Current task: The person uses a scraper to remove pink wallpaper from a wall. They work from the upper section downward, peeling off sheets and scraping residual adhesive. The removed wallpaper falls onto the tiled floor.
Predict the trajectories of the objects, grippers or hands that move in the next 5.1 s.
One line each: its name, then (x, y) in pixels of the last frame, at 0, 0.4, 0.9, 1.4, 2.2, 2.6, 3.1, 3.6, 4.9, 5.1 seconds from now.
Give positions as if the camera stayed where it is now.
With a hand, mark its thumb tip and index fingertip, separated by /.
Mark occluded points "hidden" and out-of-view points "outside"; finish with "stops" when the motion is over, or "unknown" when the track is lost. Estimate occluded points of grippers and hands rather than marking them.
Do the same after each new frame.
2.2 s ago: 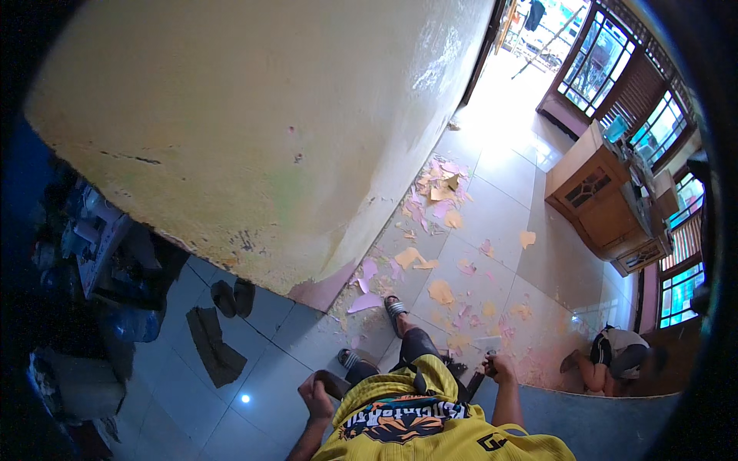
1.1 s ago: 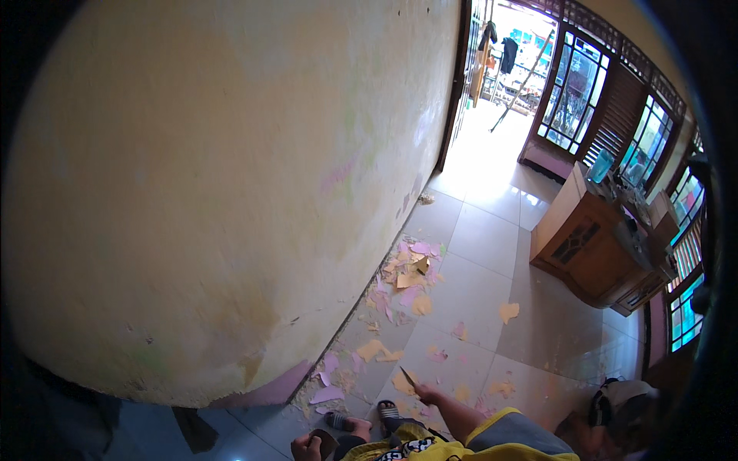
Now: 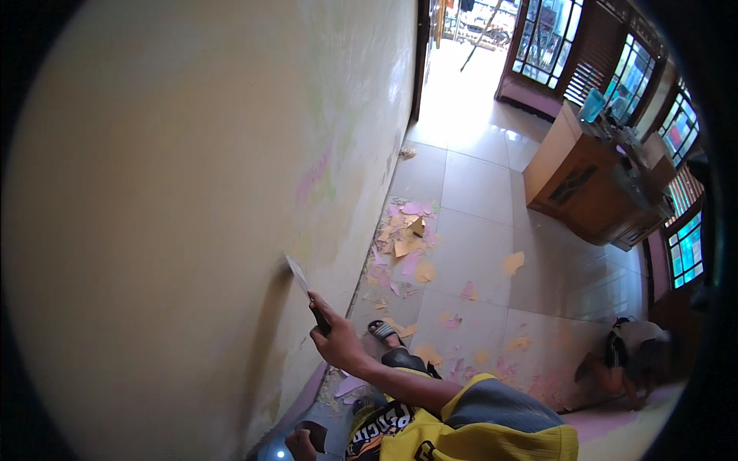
metal scraper with black handle: (308, 293) (322, 232) (342, 176) (350, 171) (354, 163) (358, 157) (355, 160) (352, 165) (354, 157) (357, 158)
piece of brown sandpaper: (312, 436) (323, 394) (320, 375) (322, 361) (317, 347) (318, 346) stops
left hand: (304, 429)/(310, 438) (316, 389)/(311, 401) (314, 368)/(309, 380) (315, 354)/(311, 366) (314, 340)/(311, 351) (313, 338)/(311, 348) (315, 334)/(316, 343) stops
right hand: (316, 328)/(314, 290) (324, 286)/(325, 245) (342, 216)/(346, 185) (351, 206)/(352, 177) (358, 185)/(359, 162) (362, 189)/(359, 164) (364, 188)/(356, 163) (362, 188)/(354, 165) (356, 180)/(355, 156) (355, 180)/(360, 162)

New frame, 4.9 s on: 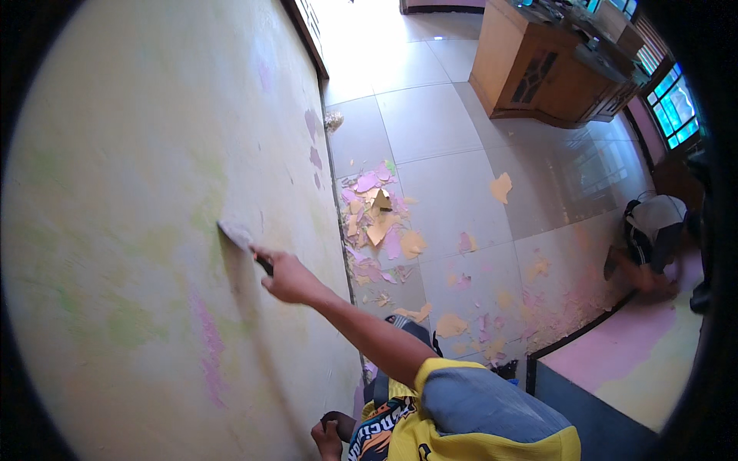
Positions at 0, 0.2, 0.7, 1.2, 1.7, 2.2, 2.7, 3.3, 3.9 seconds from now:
metal scraper with black handle: (249, 245) (261, 221) (391, 330) (402, 317) (387, 314) (363, 310) (325, 300) hidden hidden
right hand: (267, 276)/(251, 240) (273, 251)/(266, 222) (395, 311)/(394, 316) (402, 313)/(406, 306) (392, 308)/(389, 295) (368, 291)/(361, 278) (350, 311)/(327, 296) unknown

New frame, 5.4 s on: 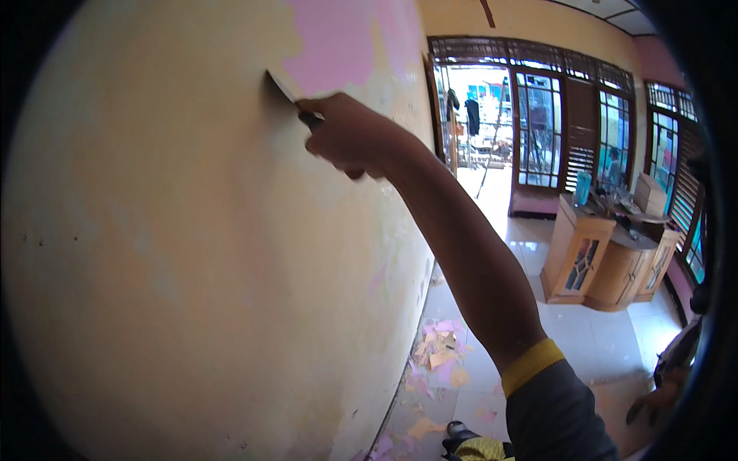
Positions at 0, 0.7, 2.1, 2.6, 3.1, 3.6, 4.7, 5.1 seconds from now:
metal scraper with black handle: (295, 103) (309, 100) (310, 110) (299, 90) (323, 98) (328, 91) (329, 133) (330, 127)
left hand: outside outside (367, 459)/outside outside outside (364, 457)/outside (370, 444)/(376, 446) (393, 404)/(398, 410)
right hand: (328, 146)/(307, 110) (336, 143)/(315, 101) (336, 141)/(316, 106) (325, 125)/(305, 93) (347, 148)/(327, 110) (356, 143)/(332, 101) (344, 158)/(345, 160) (319, 154)/(319, 137)

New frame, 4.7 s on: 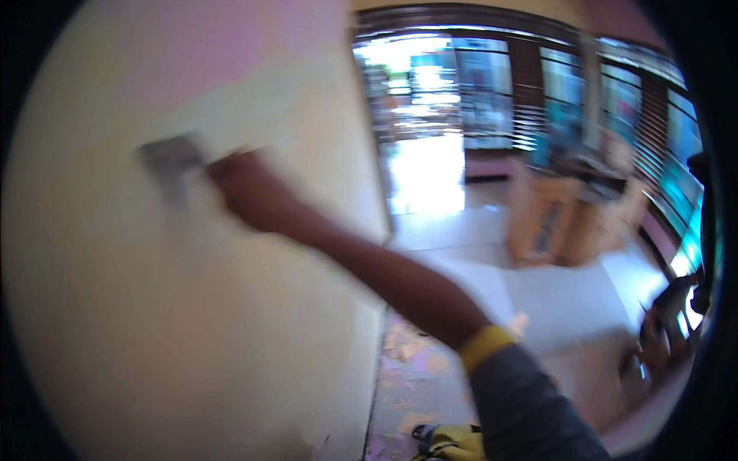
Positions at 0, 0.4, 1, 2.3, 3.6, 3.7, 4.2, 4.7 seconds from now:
metal scraper with black handle: (191, 160) (190, 153) (188, 142) (138, 119) (213, 120) (223, 126) (212, 111) (194, 96)
left hand: (350, 456)/(358, 455) (361, 416)/(369, 419) (355, 426)/(366, 429) (353, 443)/(364, 447) (351, 436)/(362, 443) stops
right hand: (212, 188)/(219, 186) (191, 186)/(190, 163) (190, 144)/(214, 166) (134, 116)/(163, 123) (217, 129)/(242, 144) (220, 132)/(243, 148) (216, 121)/(234, 135) (197, 119)/(213, 127)

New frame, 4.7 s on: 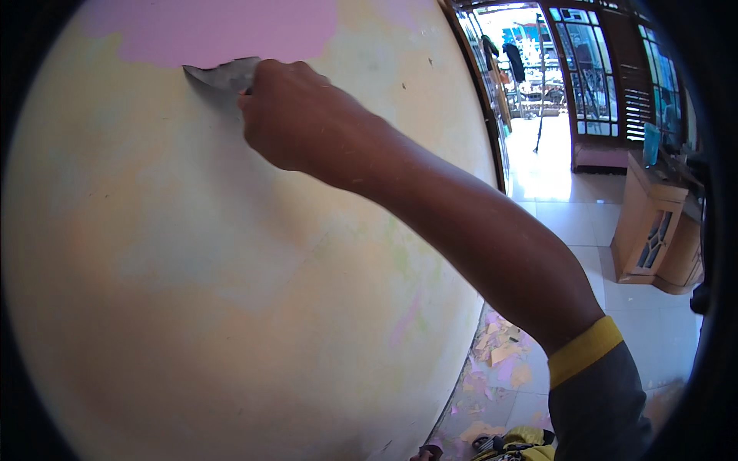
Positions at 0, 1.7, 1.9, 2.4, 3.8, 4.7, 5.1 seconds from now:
metal scraper with black handle: (239, 81) (308, 87) (301, 56) (345, 84) (516, 336) (492, 379) (432, 453)
piece of brown sandpaper: (430, 452) hidden hidden hidden hidden outside outside
left hand: (416, 450)/(424, 457) (426, 429)/(434, 432) (429, 428)/(436, 431) (433, 426)/(440, 428) (449, 405)/(453, 405) outside outside
right hand: (247, 115)/(280, 121) (317, 104)/(346, 124) (314, 72)/(334, 92) (347, 86)/(374, 102) (513, 340)/(514, 351) (496, 383)/(503, 382) (447, 450)/(442, 445)

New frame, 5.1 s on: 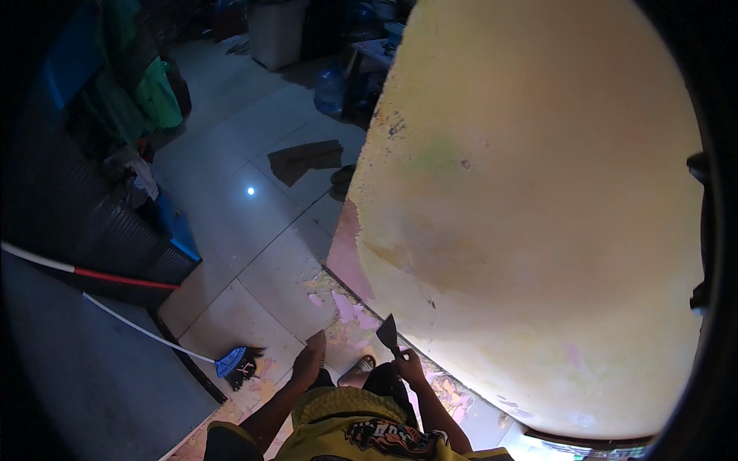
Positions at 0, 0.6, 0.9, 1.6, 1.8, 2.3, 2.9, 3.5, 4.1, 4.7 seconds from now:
metal scraper with black handle: (393, 345) (391, 257) (386, 244) (387, 229) (381, 222) (377, 219) (373, 221) (370, 231) (375, 229) (369, 236)
piece of brown sandpaper: (316, 347) (384, 260) (379, 251) (389, 239) (385, 232) (378, 219) (376, 228) (373, 235) (378, 232) (372, 239)
left hand: (316, 349)/(319, 346) (402, 257)/(389, 252) (401, 266)/(378, 242) (403, 251)/(377, 221) (407, 242)/(373, 215) (397, 227)/(370, 211) (385, 231)/(371, 217) (386, 236)/(380, 233) (384, 235)/(381, 236) (381, 237)/(385, 243)
right hand: (394, 360)/(399, 355) (399, 279)/(403, 263) (398, 262)/(393, 250) (385, 227)/(385, 226) (375, 234)/(379, 223) (373, 233)/(367, 222) (359, 239)/(363, 239) (362, 244)/(363, 244) (359, 243)/(365, 245) (360, 249)/(363, 251)

